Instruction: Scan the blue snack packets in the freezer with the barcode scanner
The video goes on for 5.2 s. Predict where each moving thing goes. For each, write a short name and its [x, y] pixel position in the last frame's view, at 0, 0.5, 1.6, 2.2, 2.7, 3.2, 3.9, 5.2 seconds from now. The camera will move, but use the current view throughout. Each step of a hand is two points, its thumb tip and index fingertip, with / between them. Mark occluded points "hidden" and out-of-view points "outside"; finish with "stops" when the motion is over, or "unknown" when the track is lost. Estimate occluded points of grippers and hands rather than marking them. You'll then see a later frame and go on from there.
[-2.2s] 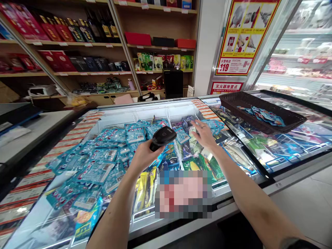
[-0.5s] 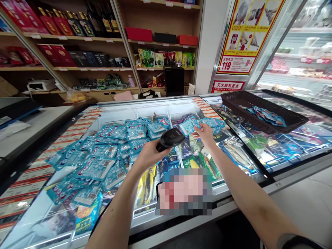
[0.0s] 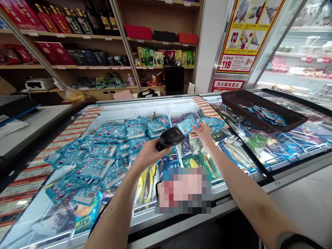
black handheld barcode scanner: [171, 138] [170, 137] [152, 127] [150, 127] [154, 129] [160, 132] [169, 136] [169, 137]
blue snack packet: [187, 124] [187, 124] [209, 122] stops
blue snack packet: hidden hidden hidden hidden [172, 132] [188, 129] [189, 125] [189, 125]
left hand: [171, 148]/[167, 148] [170, 147]/[166, 148] [154, 139]/[152, 140] [153, 138]/[151, 140] [157, 140]/[154, 143] [162, 143]/[158, 145] [169, 148]/[165, 149] [171, 148]/[165, 150]
right hand: [193, 126]/[196, 126] [192, 126]/[196, 126] [214, 122]/[218, 115] [162, 138]/[156, 132] [174, 132]/[178, 129] [185, 130]/[192, 123] [194, 127]/[196, 125] [194, 126]/[196, 124]

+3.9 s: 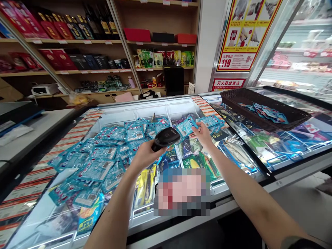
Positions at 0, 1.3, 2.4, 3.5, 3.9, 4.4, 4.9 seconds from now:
blue snack packet: [187, 126] [187, 126] [212, 124] [213, 140] stops
blue snack packet: [179, 136] [179, 136] [179, 136] [181, 134] [186, 133] [185, 128] [185, 128]
right hand: [193, 127]/[195, 125] [193, 127]/[195, 125] [216, 123]/[218, 119] [178, 138]/[186, 132] [189, 129]/[191, 128] [192, 128]/[192, 128] [192, 128]/[192, 129]

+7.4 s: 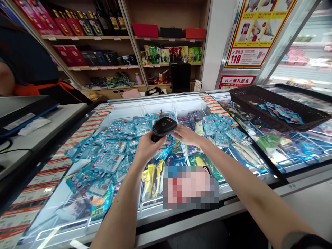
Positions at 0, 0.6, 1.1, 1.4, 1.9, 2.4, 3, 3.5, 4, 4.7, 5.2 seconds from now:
black handheld barcode scanner: [163, 127] [166, 128] [171, 131] [176, 135] [177, 136] [177, 136] [173, 133] [165, 125] [164, 126] [164, 129] [167, 130]
blue snack packet: hidden [183, 129] [191, 130] [192, 125] [193, 126] [193, 125] [223, 118] [224, 123] hidden hidden hidden
blue snack packet: hidden hidden hidden hidden hidden hidden hidden hidden [176, 130] [185, 130] [194, 125]
left hand: [167, 137]/[163, 140] [168, 139]/[165, 140] [172, 143]/[169, 144] [177, 146]/[171, 148] [178, 146]/[172, 148] [178, 146]/[171, 148] [175, 144]/[170, 144] [167, 136]/[162, 139] [165, 137]/[161, 141] [167, 140]/[163, 141] [170, 142]/[165, 145]
right hand: [173, 135]/[167, 131] [186, 127]/[188, 121] [194, 125]/[197, 125] [200, 124]/[203, 125] [200, 124]/[203, 125] [201, 124]/[203, 125] [234, 115]/[234, 115] [231, 120]/[232, 114] [184, 135]/[178, 125] [195, 135]/[189, 135] [199, 128]/[200, 121]

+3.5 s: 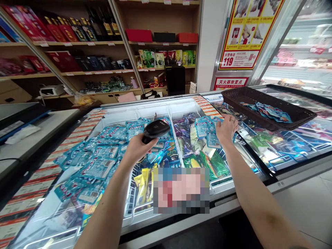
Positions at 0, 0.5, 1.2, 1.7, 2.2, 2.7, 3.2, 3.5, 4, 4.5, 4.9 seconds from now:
black handheld barcode scanner: [156, 129] [155, 130] [155, 133] [158, 135] [163, 139] [165, 141] [165, 140] [165, 140] [154, 133] [150, 131] [150, 131]
blue snack packet: hidden [168, 134] [177, 134] [186, 128] [186, 129] [184, 128] [185, 127] [185, 127] [218, 121] stops
left hand: [158, 141]/[153, 143] [156, 142]/[152, 145] [157, 145]/[154, 146] [160, 146]/[156, 149] [163, 150]/[159, 151] [165, 152]/[160, 154] [164, 152]/[160, 154] [164, 152]/[160, 154] [156, 143]/[153, 146] [152, 142]/[150, 142] [152, 142]/[150, 144]
right hand: [221, 122]/[223, 117] [176, 139]/[170, 129] [186, 138]/[181, 138] [190, 131]/[192, 124] [193, 128]/[194, 124] [193, 127]/[193, 123] [193, 126]/[193, 122] [194, 126]/[193, 122] [226, 118]/[227, 117] [202, 125]/[201, 119] [163, 147]/[161, 144]

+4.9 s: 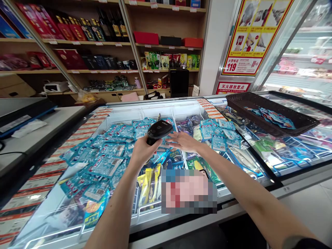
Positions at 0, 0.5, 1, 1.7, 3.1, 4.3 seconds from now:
black handheld barcode scanner: [159, 130] [161, 131] [166, 135] [172, 138] [172, 140] [165, 134]
blue snack packet: hidden [172, 138] [192, 129] [195, 127] [195, 127] [227, 125]
left hand: [162, 141]/[158, 143] [163, 142]/[159, 145] [168, 146]/[164, 148] [172, 150]/[168, 151] [172, 150]/[167, 153] [168, 144]/[162, 147]
right hand: [171, 146]/[168, 143] [168, 145]/[167, 134] [195, 130]/[197, 125] [201, 127]/[201, 122] [200, 127]/[201, 122] [233, 126]/[236, 124]

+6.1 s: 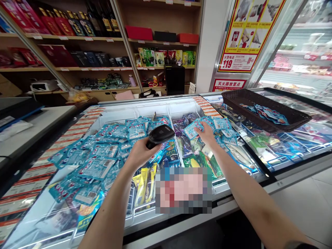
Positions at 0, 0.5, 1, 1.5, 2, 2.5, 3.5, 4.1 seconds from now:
black handheld barcode scanner: [160, 135] [163, 137] [167, 140] [167, 140] [166, 139] [166, 140] [155, 132] [151, 131]
blue snack packet: [193, 129] [193, 126] [190, 127] [190, 127] [190, 127] [189, 127] [208, 130] [212, 134]
left hand: [163, 146]/[158, 149] [164, 149]/[159, 151] [167, 152]/[162, 156] [167, 152]/[162, 156] [167, 150]/[162, 153] [167, 151]/[162, 154] [158, 143]/[153, 147] [155, 142]/[151, 147]
right hand: [195, 127]/[198, 122] [198, 124]/[198, 121] [196, 125]/[194, 120] [196, 125]/[195, 120] [195, 125]/[196, 120] [196, 126]/[195, 122] [204, 128]/[211, 120] [170, 143]/[165, 131]

